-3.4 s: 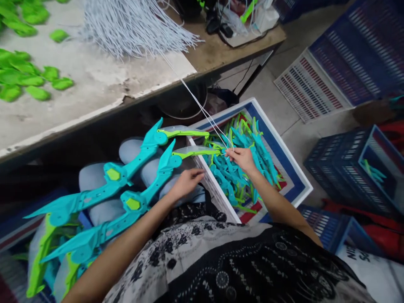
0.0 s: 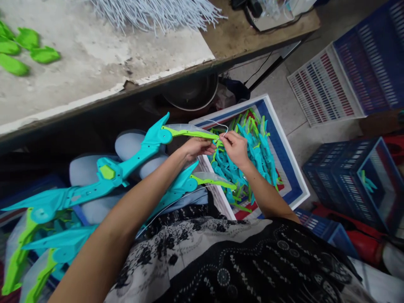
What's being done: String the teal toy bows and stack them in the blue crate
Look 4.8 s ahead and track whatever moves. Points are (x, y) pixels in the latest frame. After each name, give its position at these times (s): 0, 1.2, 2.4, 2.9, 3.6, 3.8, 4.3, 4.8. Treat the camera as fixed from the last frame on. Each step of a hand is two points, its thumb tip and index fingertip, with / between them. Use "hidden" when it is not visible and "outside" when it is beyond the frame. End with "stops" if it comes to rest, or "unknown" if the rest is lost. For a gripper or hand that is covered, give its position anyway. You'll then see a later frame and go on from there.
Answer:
teal and green toy bow: (108, 173) (118, 171) (112, 174) (80, 196) (19, 250) (41, 234) outside outside
white bowstring: (218, 125) (156, 173) (55, 228) (48, 231) (55, 236) (64, 220) (45, 235) (41, 243)
right hand: (221, 136)/(217, 139) (209, 140)/(211, 128) (85, 190)/(78, 188) (87, 192)/(79, 188) outside outside unknown

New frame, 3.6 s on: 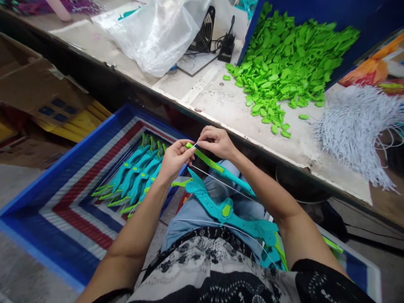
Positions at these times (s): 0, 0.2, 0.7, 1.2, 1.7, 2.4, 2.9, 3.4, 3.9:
teal and green toy bow: (247, 189) (246, 188) (249, 189) (250, 192) (251, 191) (253, 195) (251, 191) (250, 195) (250, 195)
white bowstring: (227, 186) (228, 182) (242, 189) (244, 193) (244, 194) (249, 200) (237, 202) (229, 210) (229, 210)
white bowstring: (230, 226) (230, 226) (230, 226) (230, 226) (230, 226) (230, 226) (230, 226) (202, 221) (205, 215)
left hand: (198, 148)/(194, 144) (195, 151)/(194, 148) (191, 138)/(191, 138) (191, 141)/(189, 143) (186, 141)/(186, 142) (195, 150)/(196, 148) (174, 174)/(176, 165) (187, 229)/(187, 222) (196, 205)/(194, 214)
right hand: (197, 143)/(198, 146) (202, 130)/(203, 133) (186, 155)/(186, 159) (191, 140)/(187, 139) (189, 142)/(184, 139) (198, 149)/(195, 150) (196, 159)/(194, 161) (175, 184)/(168, 178) (177, 185)/(171, 175)

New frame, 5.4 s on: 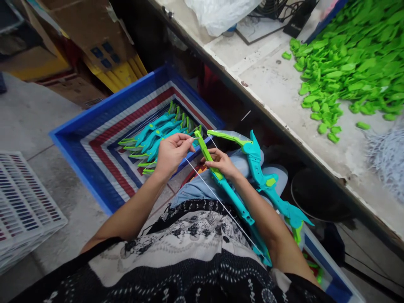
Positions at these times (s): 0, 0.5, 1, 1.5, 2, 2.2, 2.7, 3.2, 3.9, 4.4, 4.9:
teal and green toy bow: (241, 208) (241, 208) (241, 208) (241, 207) (240, 207) (241, 206) (247, 206) (253, 199) stops
white bowstring: (221, 203) (223, 203) (222, 203) (222, 202) (226, 199) (228, 198) (229, 173) (258, 189) (262, 191) (259, 192) (262, 195)
left hand: (195, 139)/(192, 142) (197, 142)/(195, 145) (197, 139)/(195, 142) (198, 140)/(197, 142) (203, 137)/(200, 133) (205, 136)/(201, 133) (209, 134)/(211, 134) (214, 118)/(212, 116) (221, 121)/(214, 123) stops
right hand: (205, 164)/(205, 153) (206, 164)/(205, 153) (206, 164)/(206, 153) (206, 164)/(206, 153) (205, 157)/(205, 147) (207, 138)/(206, 132) (253, 96)/(254, 103) (211, 128)/(209, 130) (218, 118)/(211, 121) stops

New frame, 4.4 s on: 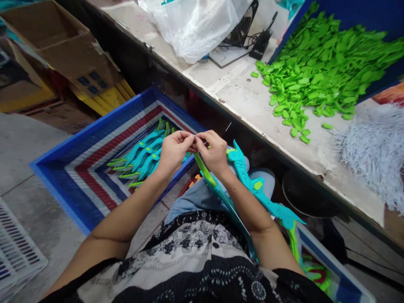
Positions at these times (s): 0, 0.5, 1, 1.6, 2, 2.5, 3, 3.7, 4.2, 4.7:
teal and green toy bow: (257, 186) (257, 186) (257, 186) (257, 186) (257, 186) (257, 186) (260, 190) (257, 189) (249, 182) (163, 167)
teal and green toy bow: (231, 209) (232, 209) (232, 211) (229, 212) (231, 211) (231, 214) (247, 217) (243, 215) (243, 189) (148, 168)
white bowstring: hidden hidden hidden hidden hidden hidden (240, 201) (272, 169) (261, 163) (172, 139)
white bowstring: (229, 203) (231, 205) (232, 209) (230, 211) (232, 211) (229, 215) (246, 206) (251, 197) (253, 163) (145, 145)
left hand: (197, 137)/(194, 139) (198, 137)/(196, 138) (203, 140)/(201, 139) (200, 141)/(197, 139) (201, 142)/(198, 138) (199, 146)/(202, 147) (206, 186)/(213, 176) (225, 201)/(239, 192) (246, 176)/(251, 174) (152, 172)/(151, 164)
right hand: (197, 138)/(193, 140) (198, 138)/(193, 139) (201, 138)/(198, 142) (198, 138)/(196, 140) (201, 137)/(199, 140) (203, 139)/(201, 142) (241, 173)/(245, 163) (255, 185)/(247, 175) (283, 173)/(279, 168) (275, 140)/(273, 135)

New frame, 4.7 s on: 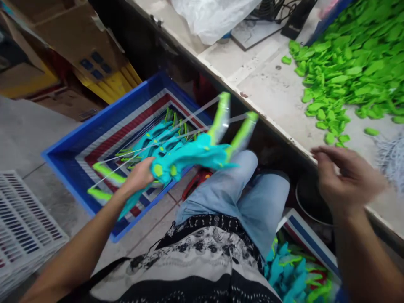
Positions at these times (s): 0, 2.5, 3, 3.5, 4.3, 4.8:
teal and green toy bow: hidden hidden hidden outside (291, 211) (373, 212)
teal and green toy bow: hidden hidden hidden (284, 290) (268, 249) (248, 229)

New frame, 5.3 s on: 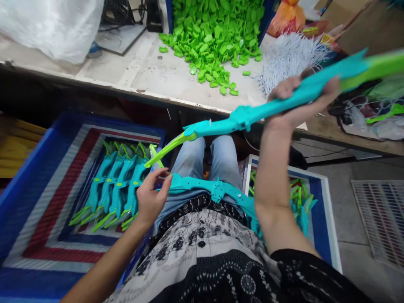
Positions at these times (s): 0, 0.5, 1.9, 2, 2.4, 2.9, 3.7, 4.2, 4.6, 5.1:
teal and green toy bow: (241, 118) (218, 150) (215, 148) (214, 147) (216, 148) (218, 145) (219, 143) (218, 143) (218, 137) (214, 148)
small green plastic cap: (234, 93) (234, 93) (240, 104) (240, 103) (237, 106) (219, 147) (217, 146) hidden hidden hidden
small green plastic cap: (223, 91) (223, 91) (223, 91) (223, 91) (223, 91) (223, 91) (223, 91) (223, 91) (223, 91) (223, 99)
left hand: (172, 177)/(168, 169) (206, 160)/(207, 150) (212, 145)/(212, 137) (212, 147)/(213, 138) (211, 154)/(216, 145) (220, 138)/(216, 142) (220, 145)/(216, 140) (220, 146)/(215, 141) (218, 143)/(216, 135) (211, 154)/(215, 138)
right hand: (313, 91)/(282, 87) (244, 150)/(241, 152) (243, 107)/(237, 102) (241, 107)/(236, 104) (236, 109)/(235, 104) (220, 153)/(217, 147) (214, 149)/(220, 137) (214, 148)/(218, 138) (222, 125)/(221, 124) (222, 100)/(222, 100)

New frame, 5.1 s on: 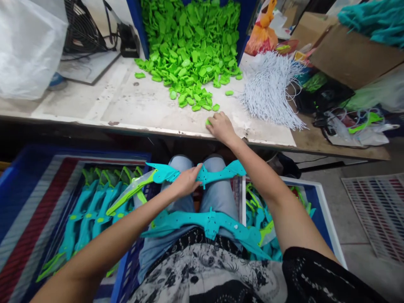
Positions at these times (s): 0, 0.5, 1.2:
small green plastic cap: (208, 123) (204, 171) (202, 176)
left hand: (201, 183)/(203, 165) (203, 164)/(204, 169) (204, 171)/(203, 168)
right hand: (207, 124)/(207, 123) (204, 175)/(201, 170) (201, 181)/(202, 164)

